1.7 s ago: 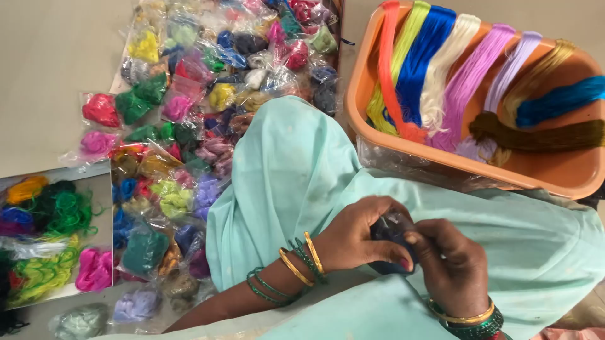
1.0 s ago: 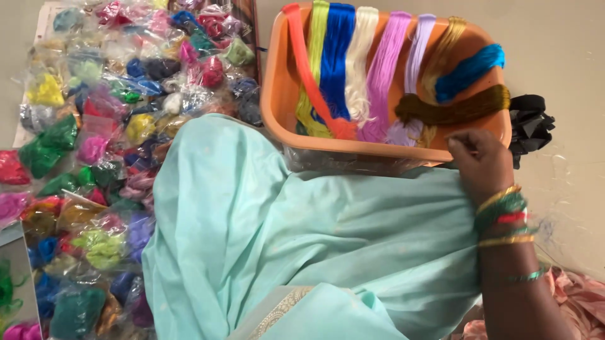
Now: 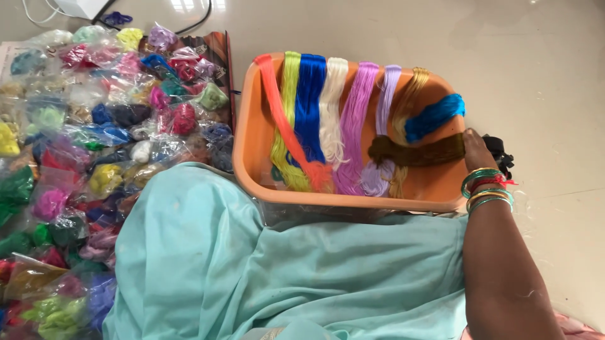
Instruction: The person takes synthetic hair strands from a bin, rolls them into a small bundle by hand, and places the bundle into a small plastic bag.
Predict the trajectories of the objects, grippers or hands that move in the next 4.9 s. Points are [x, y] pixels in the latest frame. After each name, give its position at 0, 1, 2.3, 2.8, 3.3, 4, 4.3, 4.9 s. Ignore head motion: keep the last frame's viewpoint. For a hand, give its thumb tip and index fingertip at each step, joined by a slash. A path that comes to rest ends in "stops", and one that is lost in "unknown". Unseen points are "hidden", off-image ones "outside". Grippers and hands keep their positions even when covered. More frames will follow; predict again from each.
olive-brown synthetic hair bunch: [423, 153] [295, 285] [332, 304] [338, 325] [371, 314] [320, 303] [340, 338] [331, 306]
right hand: [473, 131]/[473, 131] [335, 305]/[320, 266] [450, 304]/[441, 282] [344, 312]/[360, 254] [510, 328]/[504, 299] [414, 307]/[397, 277] outside/[516, 306] [444, 313]/[421, 280]

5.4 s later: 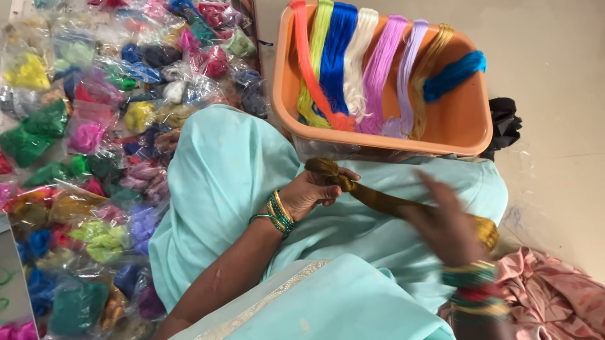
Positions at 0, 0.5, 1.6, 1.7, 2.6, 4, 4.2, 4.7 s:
olive-brown synthetic hair bunch: [395, 206] [414, 197] [401, 208] [404, 208] [405, 210] [392, 204] [427, 218] [417, 214]
left hand: [340, 189]/[351, 179] [336, 177]/[344, 175] [334, 179]/[340, 173] [338, 182]/[345, 176] [343, 190]/[351, 186] [343, 208]/[350, 195] [345, 206]/[353, 195] [343, 198]/[347, 188]
right hand: [412, 213]/[423, 173] [507, 234]/[505, 207] [522, 254]/[522, 228] [492, 228]/[498, 197] [489, 228]/[500, 192] [440, 207]/[433, 178] [527, 234]/[524, 220] [355, 212]/[352, 171]

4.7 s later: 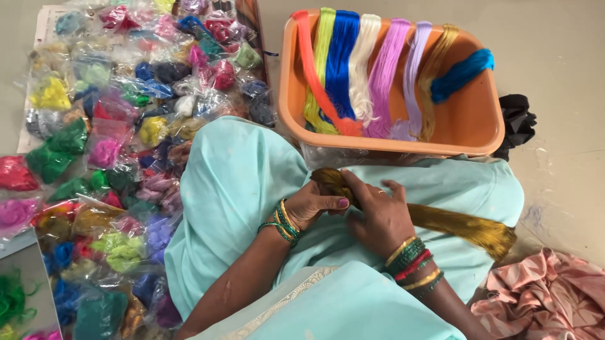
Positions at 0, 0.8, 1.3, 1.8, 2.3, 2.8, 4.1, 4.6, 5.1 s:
olive-brown synthetic hair bunch: [421, 216] [399, 205] [421, 198] [385, 204] [426, 221] [423, 218] [427, 206] [430, 218] [317, 210]
left hand: [346, 202]/[350, 193] [344, 191]/[348, 185] [339, 186]/[346, 181] [349, 196]/[354, 188] [347, 197]/[353, 190] [346, 197]/[351, 185] [342, 190]/[349, 184] [348, 205]/[353, 193] [242, 215]/[237, 228]
right hand: [358, 215]/[354, 175] [413, 209]/[419, 168] [523, 225]/[511, 200] [400, 201]/[396, 168] [519, 240]/[506, 218] [363, 214]/[367, 166] [541, 238]/[530, 223] [360, 223]/[364, 164] [405, 218]/[394, 213]

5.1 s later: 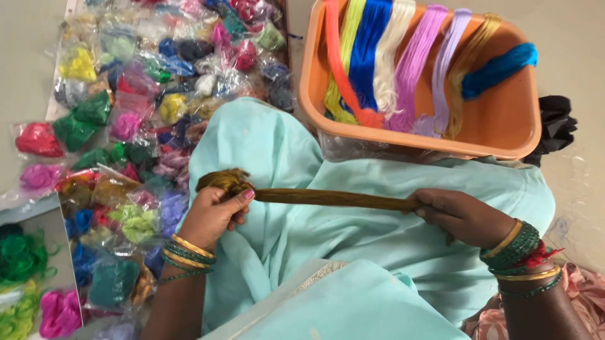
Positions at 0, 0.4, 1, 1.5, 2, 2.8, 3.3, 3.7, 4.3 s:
olive-brown synthetic hair bunch: [326, 197] [346, 208] [337, 174] [357, 183] [338, 174] [335, 174] [334, 187] [331, 192] [343, 197]
left hand: [250, 196]/[245, 209] [326, 183]/[309, 102] [335, 149]/[346, 160] [360, 193]/[366, 198] [339, 175]/[346, 187] [340, 174]/[338, 165] [343, 182]/[331, 178] [344, 195]/[329, 162] [336, 194]/[341, 180]
right hand: [417, 215]/[406, 209] [422, 215]/[398, 203] [367, 216]/[363, 202] [360, 180]/[363, 180] [354, 188]/[347, 177] [357, 193]/[352, 185] [353, 194]/[353, 171] [352, 197]/[337, 174] [353, 193]/[345, 180]

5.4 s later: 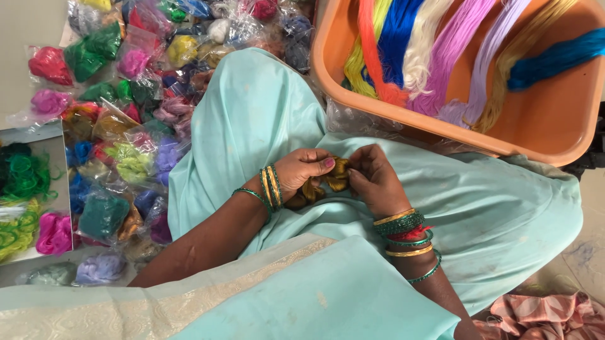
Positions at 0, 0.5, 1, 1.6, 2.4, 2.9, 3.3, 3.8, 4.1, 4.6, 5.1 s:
olive-brown synthetic hair bunch: [326, 179] [331, 178] [335, 168] [431, 182] [338, 151] [352, 170] [310, 172] [330, 191] [320, 168] [329, 170] [337, 173]
left hand: [333, 161]/[339, 167] [335, 164]/[334, 154] [334, 157]/[325, 137] [340, 202]/[352, 167] [284, 153]/[283, 146] [336, 207]/[344, 201] [313, 145]/[316, 160] [330, 181]/[343, 187] [329, 191]/[339, 191] [329, 189]/[330, 191] [333, 191]/[323, 170]
right hand: [350, 173]/[351, 162] [352, 178]/[346, 165] [366, 165]/[363, 159] [514, 186]/[496, 176] [352, 180]/[347, 172] [402, 174]/[392, 150] [358, 218]/[356, 209] [351, 192]/[328, 169] [337, 162]/[328, 136] [336, 197]/[335, 179] [345, 189]/[351, 176]

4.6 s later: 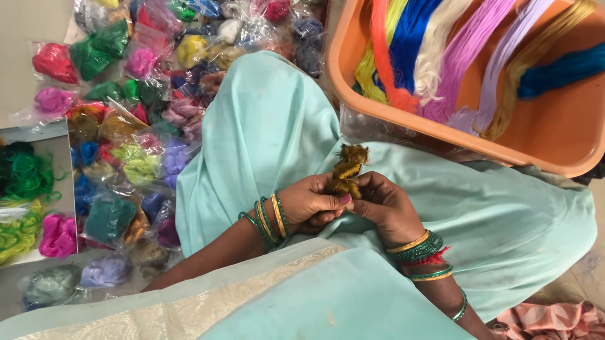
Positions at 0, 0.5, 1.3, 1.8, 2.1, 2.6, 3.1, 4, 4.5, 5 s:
olive-brown synthetic hair bunch: [346, 178] [352, 180] [345, 180] [345, 186] [338, 183] [349, 181] [343, 193] [367, 174] [364, 204] [355, 194]
left hand: [347, 197]/[347, 199] [349, 199]/[338, 176] [341, 187]/[343, 168] [341, 186]/[350, 174] [336, 179]/[340, 166] [346, 176]/[350, 168] [342, 186]/[354, 186] [345, 178]/[346, 174] [358, 183]/[361, 175] [400, 149]/[410, 149]
right hand: [353, 205]/[351, 187] [360, 196]/[367, 184] [361, 191]/[359, 175] [361, 193]/[359, 180] [358, 190]/[360, 177] [365, 188]/[362, 167] [362, 190]/[359, 177] [384, 186]/[390, 168] [374, 185]/[383, 163] [346, 202]/[345, 197]

